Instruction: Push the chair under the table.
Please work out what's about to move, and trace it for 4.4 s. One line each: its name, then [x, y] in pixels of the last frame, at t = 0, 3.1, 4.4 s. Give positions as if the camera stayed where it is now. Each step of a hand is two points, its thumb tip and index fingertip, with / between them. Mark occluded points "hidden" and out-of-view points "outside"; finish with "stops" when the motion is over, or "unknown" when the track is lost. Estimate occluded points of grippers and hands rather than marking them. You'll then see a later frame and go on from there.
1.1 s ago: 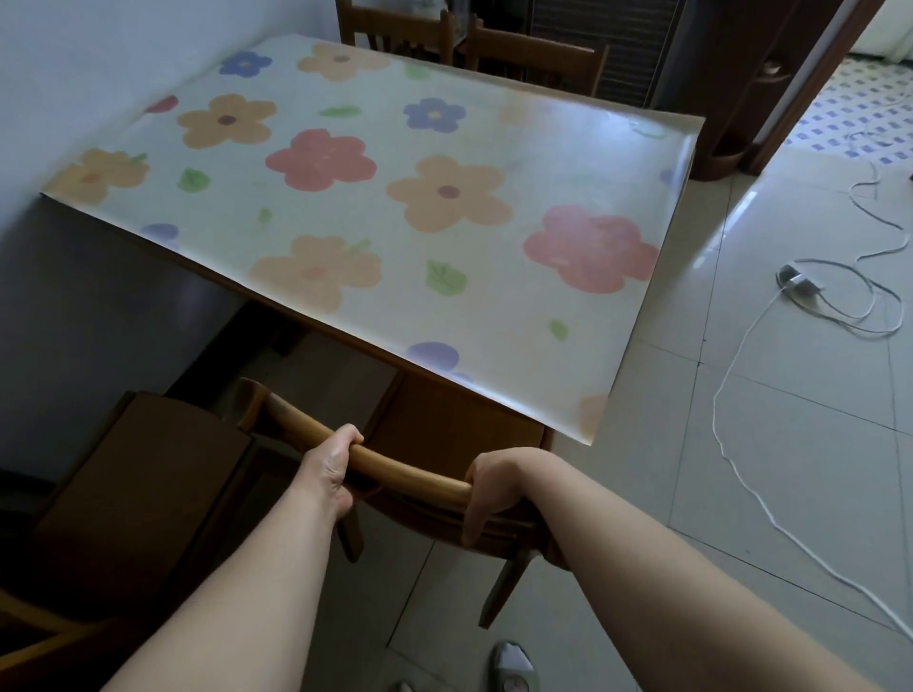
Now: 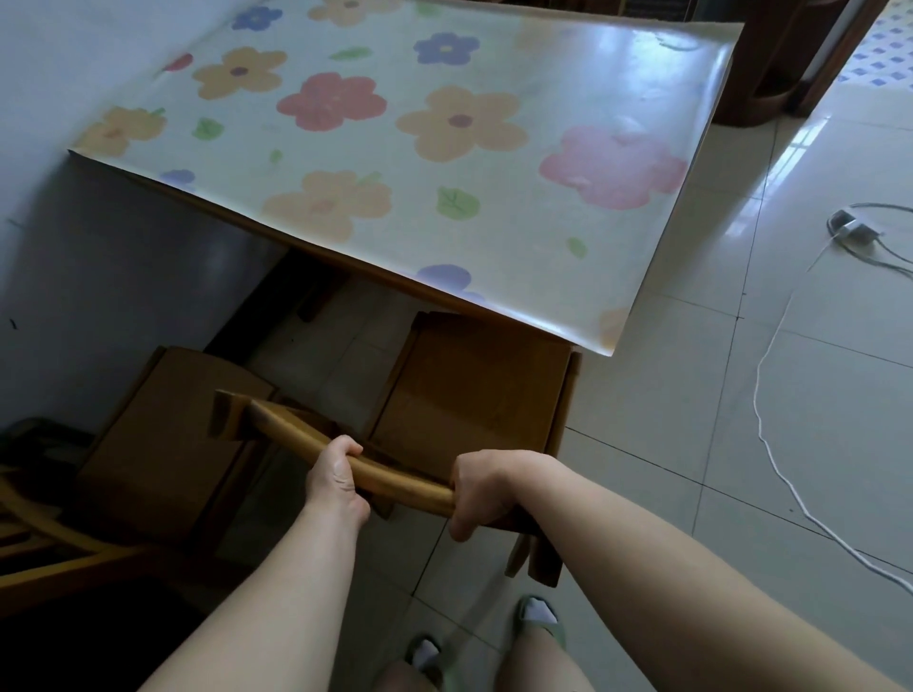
wooden chair with slatted back: [150, 471] [94, 475] [145, 451]
left hand: [364, 441]/[353, 443] outside outside
right hand: [450, 531]/[459, 515] outside outside

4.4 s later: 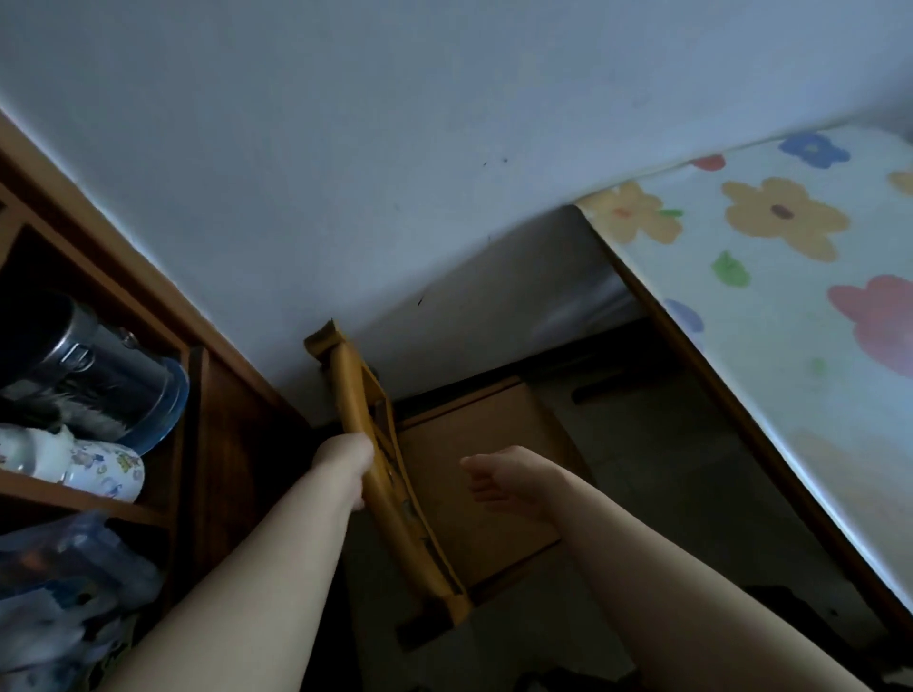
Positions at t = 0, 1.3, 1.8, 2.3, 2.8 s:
wooden chair with slatted back: [442, 492] [670, 448] [692, 460] [639, 483] [615, 488]
left hand: [364, 446]/[368, 452] [680, 368]/[641, 369] [671, 427]/[642, 424] [588, 466]/[566, 454] [550, 469]/[530, 457]
right hand: [461, 463]/[468, 479] [707, 414]/[709, 448] [711, 486]/[723, 494] [644, 527]/[641, 534] [590, 542]/[580, 533]

